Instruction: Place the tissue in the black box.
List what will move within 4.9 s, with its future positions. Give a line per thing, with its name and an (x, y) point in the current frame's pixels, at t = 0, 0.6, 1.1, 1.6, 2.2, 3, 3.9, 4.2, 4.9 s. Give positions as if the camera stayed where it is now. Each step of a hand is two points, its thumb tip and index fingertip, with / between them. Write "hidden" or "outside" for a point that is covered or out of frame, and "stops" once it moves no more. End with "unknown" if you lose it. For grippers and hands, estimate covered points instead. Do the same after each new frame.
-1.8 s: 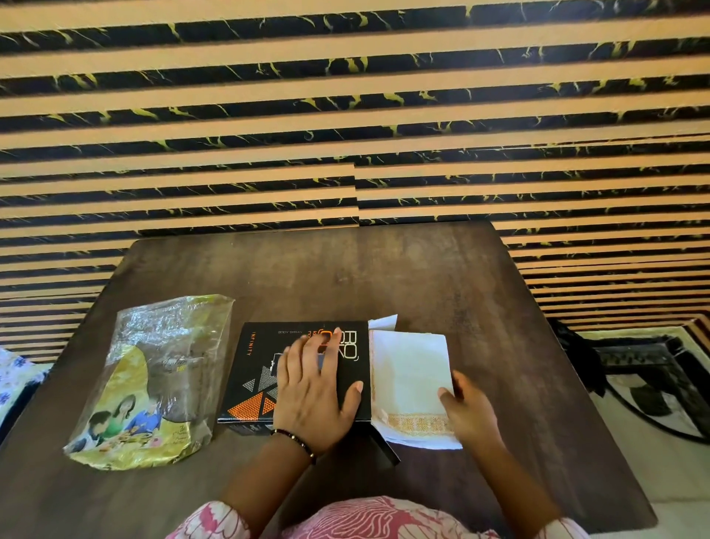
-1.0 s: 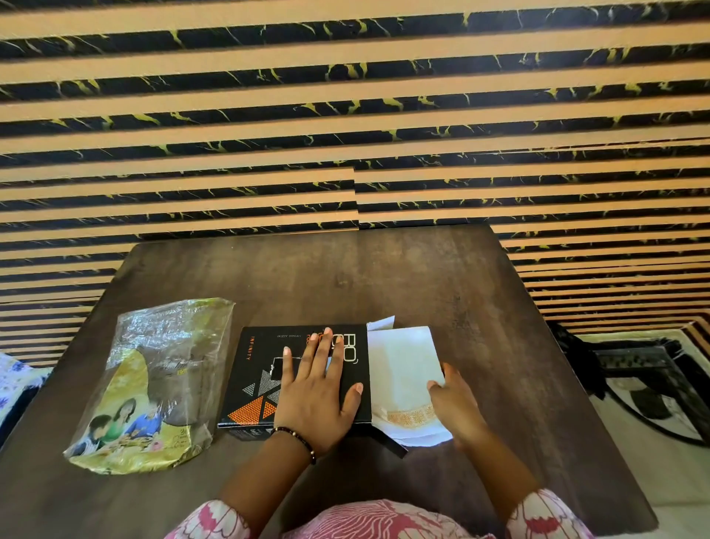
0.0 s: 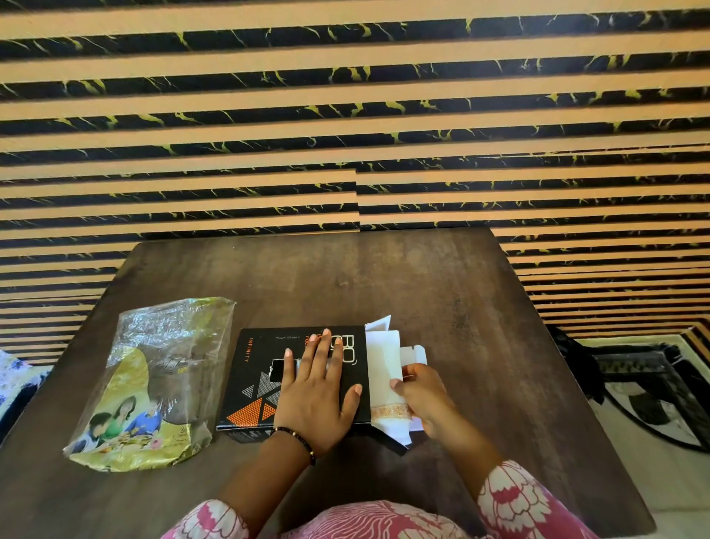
left hand: (358, 380)/(337, 337) (360, 383)/(341, 339) (355, 388)/(337, 353) (357, 385)/(339, 340) (387, 421)/(354, 334) (381, 418)/(379, 359) (410, 409)/(382, 346) (387, 400)/(379, 347) (380, 375)/(370, 336)
right hand: (392, 378)/(393, 375) (389, 385)/(387, 373) (365, 385)/(364, 382) (349, 394)/(342, 398) (399, 412)/(388, 406) (393, 357)/(392, 316) (389, 425)/(386, 379) (412, 381)/(418, 363) (385, 384)/(376, 360)

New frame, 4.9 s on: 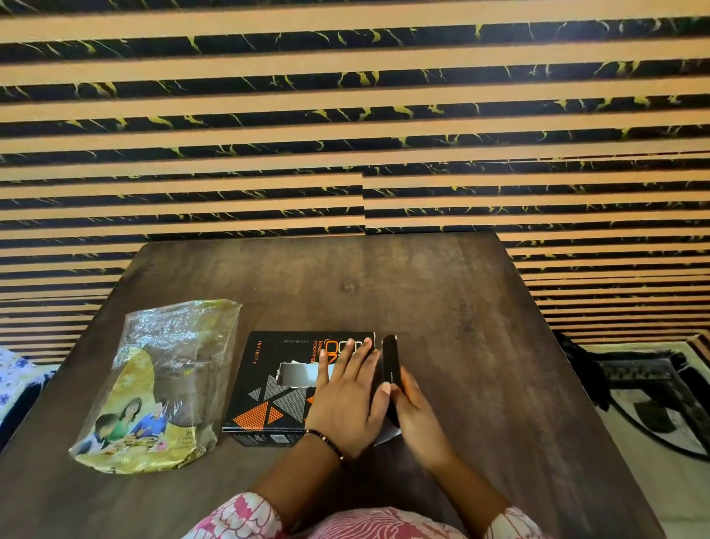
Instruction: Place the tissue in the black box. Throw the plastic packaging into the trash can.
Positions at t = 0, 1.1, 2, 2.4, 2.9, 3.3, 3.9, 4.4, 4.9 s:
black box with orange triangles: (303, 386) (304, 386) (304, 305) (307, 248) (311, 237) (315, 242) stops
clear and yellow plastic packaging: (161, 387) (161, 387) (161, 387) (161, 387) (161, 387) (161, 387) (202, 389) (282, 358) (275, 338)
left hand: (387, 380)/(377, 340) (383, 377)/(371, 334) (283, 300)/(277, 276) (289, 238)/(285, 222) (294, 227)/(290, 211) (275, 253)/(266, 224) (169, 413)/(118, 403) (222, 413)/(232, 394) (219, 396)/(191, 350)
right hand: (391, 389)/(382, 364) (374, 389)/(373, 362) (312, 299)/(329, 280) (311, 237)/(325, 219) (317, 224)/(327, 206) (317, 261)/(321, 225) (276, 429)/(281, 389) (225, 441)/(241, 390) (234, 398)/(209, 390)

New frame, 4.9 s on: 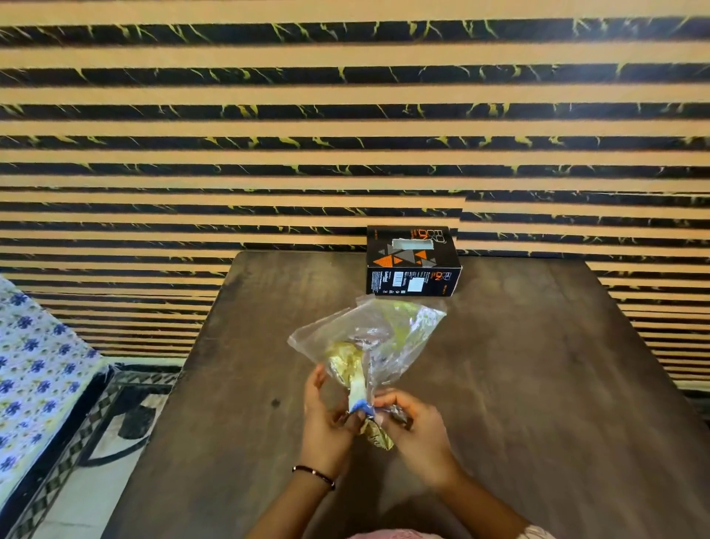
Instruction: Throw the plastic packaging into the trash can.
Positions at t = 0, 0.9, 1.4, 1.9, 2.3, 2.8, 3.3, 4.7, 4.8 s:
clear and yellow plastic packaging: (368, 353) (381, 361) (374, 359) (400, 388) (398, 433) (403, 419) (519, 458) outside outside
left hand: (360, 412)/(333, 365) (365, 414)/(372, 395) (355, 392)/(346, 377) (355, 413)/(347, 369) (375, 434)/(385, 426) (385, 438)/(392, 423) outside/(585, 525) outside outside
right hand: (379, 417)/(368, 408) (387, 408)/(380, 403) (349, 432)/(341, 412) (360, 429)/(364, 409) (358, 457)/(363, 428) (393, 443)/(391, 425) outside/(574, 510) outside outside

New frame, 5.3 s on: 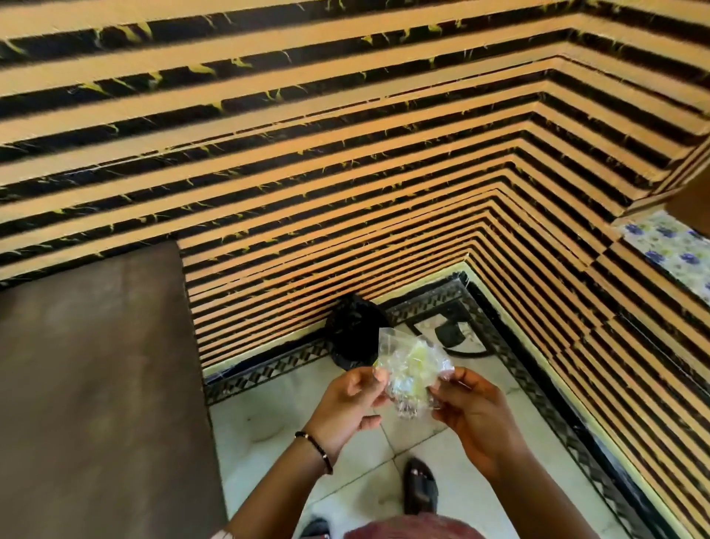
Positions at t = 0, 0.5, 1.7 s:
clear and yellow plastic packaging: (413, 372) (444, 296) (359, 339)
left hand: (385, 371)/(390, 377) (381, 313)/(393, 317) (350, 344)/(345, 347)
right hand: (432, 390)/(435, 381) (458, 305)/(462, 295) (361, 335)/(364, 341)

